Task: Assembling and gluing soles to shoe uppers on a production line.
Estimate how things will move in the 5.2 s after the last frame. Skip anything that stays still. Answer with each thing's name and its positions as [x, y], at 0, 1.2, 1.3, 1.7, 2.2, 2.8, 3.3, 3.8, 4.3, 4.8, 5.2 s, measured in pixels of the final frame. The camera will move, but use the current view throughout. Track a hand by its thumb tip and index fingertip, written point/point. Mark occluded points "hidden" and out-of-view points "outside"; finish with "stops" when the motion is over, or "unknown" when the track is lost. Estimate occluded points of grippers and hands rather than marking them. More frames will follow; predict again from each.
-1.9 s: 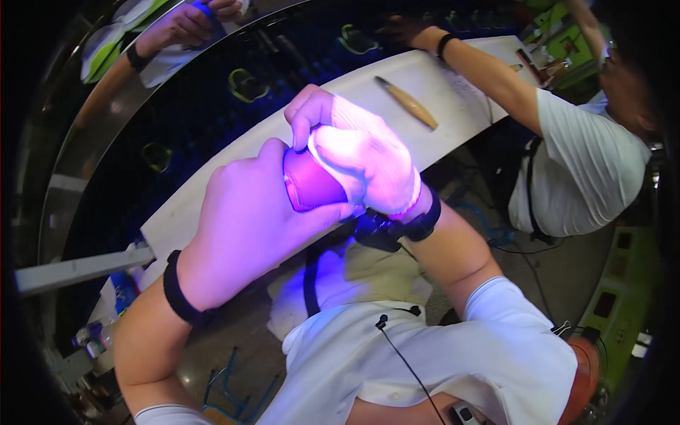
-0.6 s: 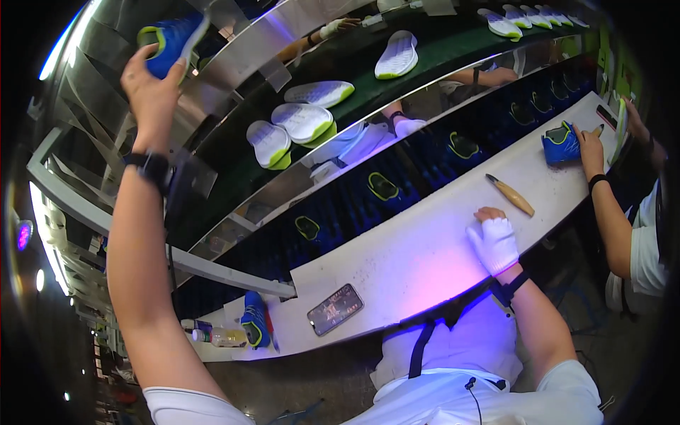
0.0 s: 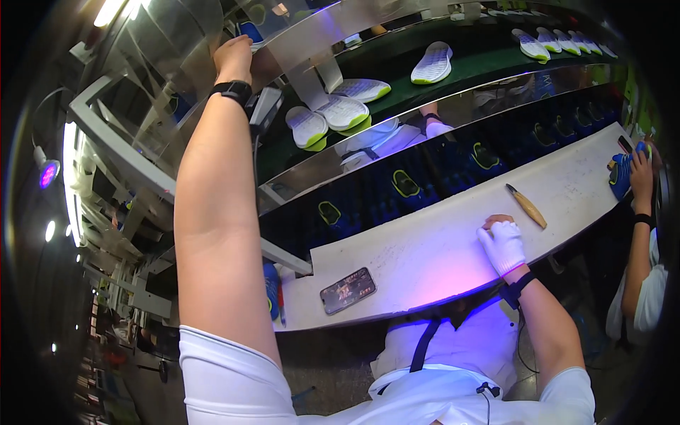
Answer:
white and lime shoe sole: [306, 127] [306, 127] [306, 127] [302, 123] [313, 124] [410, 70] [471, 233] [483, 251] [483, 251] [499, 249] [521, 245]
blue shoe upper: hidden hidden hidden hidden hidden hidden hidden hidden [351, 211] [439, 254] [467, 242]
left hand: [254, 38]/[250, 35] [272, 55]/[273, 52] [282, 56]/[283, 53] [322, 133]/[319, 130] [321, 136]/[307, 124] [422, 88]/[415, 82] [467, 282]/[475, 267] [337, 189]/[328, 184] [352, 194]/[360, 198] [422, 249]/[418, 236] [480, 228]/[461, 225]
right hand: [479, 232]/[484, 230] [342, 286]/[335, 276] [356, 279]/[349, 267] [497, 229]/[499, 229] [482, 243]/[486, 244] [477, 244]/[484, 243] [510, 261]/[516, 258] [482, 248]/[483, 241] [479, 241]/[478, 238] [490, 296]/[491, 279] [537, 238]/[539, 229]

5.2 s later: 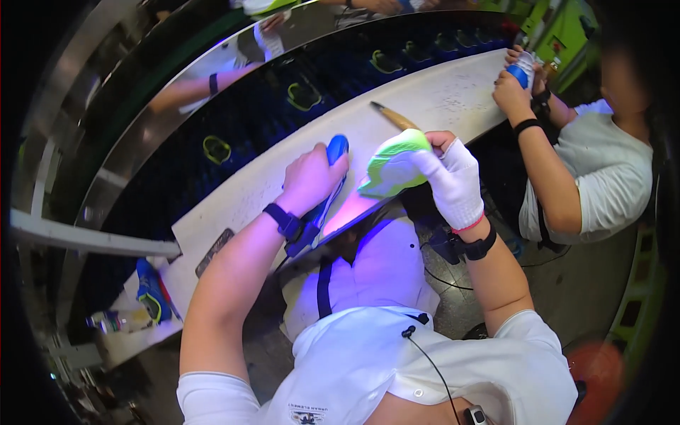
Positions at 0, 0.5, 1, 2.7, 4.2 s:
white and lime shoe sole: [395, 165] [359, 225] [337, 248] [301, 267] [365, 207]
blue shoe upper: [333, 175] [328, 201] [328, 220] [295, 245] [370, 187]
left hand: [344, 156]/[322, 158] [331, 227]/[314, 210] [349, 273]/[315, 257] [294, 284]/[263, 237] [346, 228]/[342, 187]
right hand: [419, 156]/[420, 145] [382, 224]/[390, 202] [353, 254]/[368, 237] [321, 266]/[324, 247] [417, 191]/[414, 179]

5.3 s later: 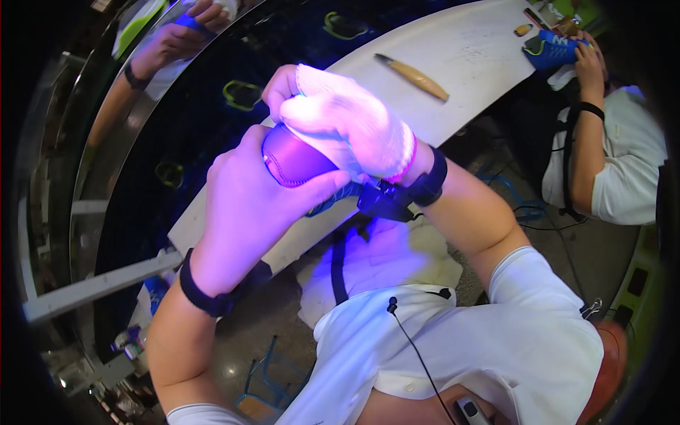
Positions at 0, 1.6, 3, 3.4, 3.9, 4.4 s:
white and lime shoe sole: hidden [324, 161] [324, 161] [324, 161] [399, 166] [343, 269]
blue shoe upper: hidden hidden [178, 174] [291, 173] [287, 163] [318, 202]
right hand: [289, 122]/[278, 122] [380, 122]/[384, 113] [383, 129]/[377, 118] [378, 176]/[374, 151] [473, 116]/[466, 99] [423, 234]/[427, 191]

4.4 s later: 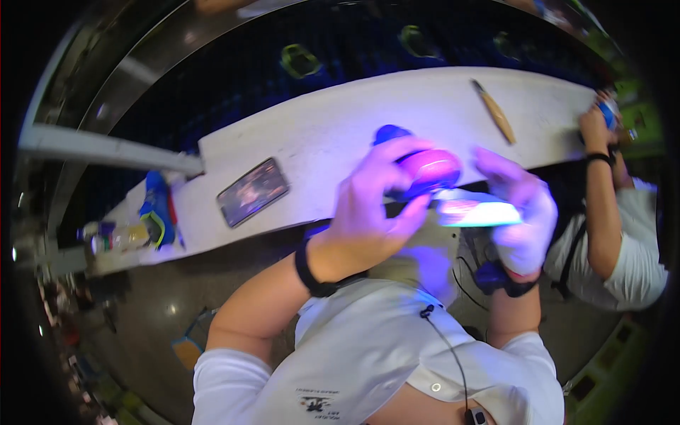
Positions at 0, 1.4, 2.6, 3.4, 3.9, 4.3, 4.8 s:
white and lime shoe sole: [478, 210] [362, 244] [461, 228] [477, 204] [434, 139] [436, 124] [451, 147]
blue shoe upper: [416, 165] [385, 199] [439, 193] [462, 182] [400, 121] [369, 131] [430, 163]
left hand: [427, 201]/[414, 174] [350, 219]/[349, 198] [391, 244]/[401, 198] [437, 210]/[440, 183] [415, 163]/[411, 83] [381, 162]/[373, 120] [428, 201]/[406, 131]
right hand: [495, 228]/[502, 198] [388, 238]/[408, 216] [423, 255]/[460, 192] [481, 216]/[485, 187] [466, 137]/[439, 102] [466, 70]/[443, 70] [462, 140]/[438, 124]

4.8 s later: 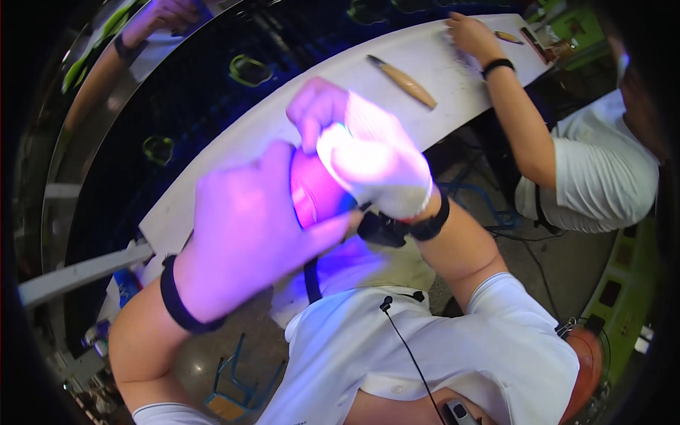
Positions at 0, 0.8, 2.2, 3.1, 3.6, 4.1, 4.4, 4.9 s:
white and lime shoe sole: [338, 157] [315, 258] [312, 253] [302, 273] [312, 267] [297, 297] [306, 284] [308, 283]
blue shoe upper: [317, 189] [294, 238] [294, 232] [284, 240] [294, 237] [279, 278] [287, 252] [291, 241]
wooden-handled knife: [404, 82] [404, 82] [347, 173] [343, 179] [343, 177] [335, 183] [329, 188] [350, 195]
left hand: [339, 221]/[288, 157] [300, 299]/[255, 245] [294, 278]/[263, 233] [296, 277]/[271, 227] [307, 277]/[283, 222] [308, 276]/[283, 236] [312, 278]/[290, 238] [312, 274]/[292, 232]
right hand: [326, 161]/[305, 145] [348, 160]/[348, 117] [367, 204]/[367, 164] [402, 111]/[335, 122] [367, 109]/[339, 137] [331, 121]/[278, 158] [357, 117]/[319, 152] [385, 107]/[362, 154]

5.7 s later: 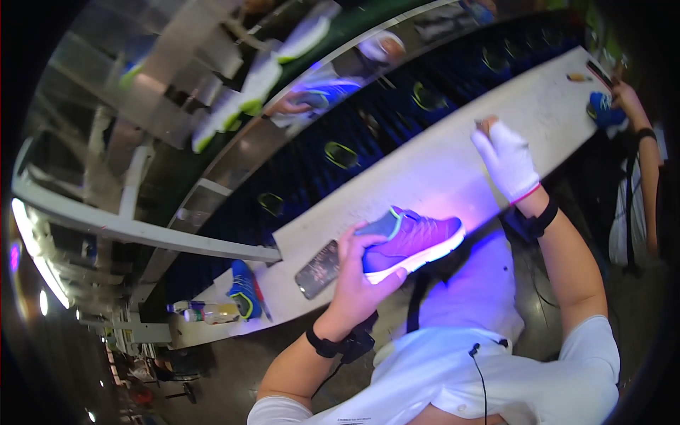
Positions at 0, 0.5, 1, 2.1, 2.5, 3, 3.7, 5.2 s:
white and lime shoe sole: [416, 258] [153, 36] hidden hidden hidden hidden hidden hidden
blue shoe upper: [409, 238] [117, 46] hidden hidden hidden hidden hidden hidden
wooden-handled knife: [486, 125] [478, 157] [479, 159] [481, 150] stops
white and lime shoe sole: hidden [189, 106] [189, 106] [436, 131] [456, 187] stops
blue shoe upper: hidden hidden hidden hidden hidden [296, 180] [399, 187] [402, 184]
left hand: [403, 274]/[382, 239] [124, 80]/[83, 83] [204, 108]/[194, 91] [457, 192]/[461, 178] [269, 187]/[264, 185] [285, 165]/[296, 164] [384, 182]/[379, 170] [392, 172]/[382, 164]
right hand: [477, 134]/[484, 131] [479, 182]/[473, 163] [485, 168]/[493, 159] [486, 156]/[489, 145] [460, 184]/[457, 174] [463, 192]/[458, 185] [386, 281]/[400, 269] [378, 279]/[390, 266]

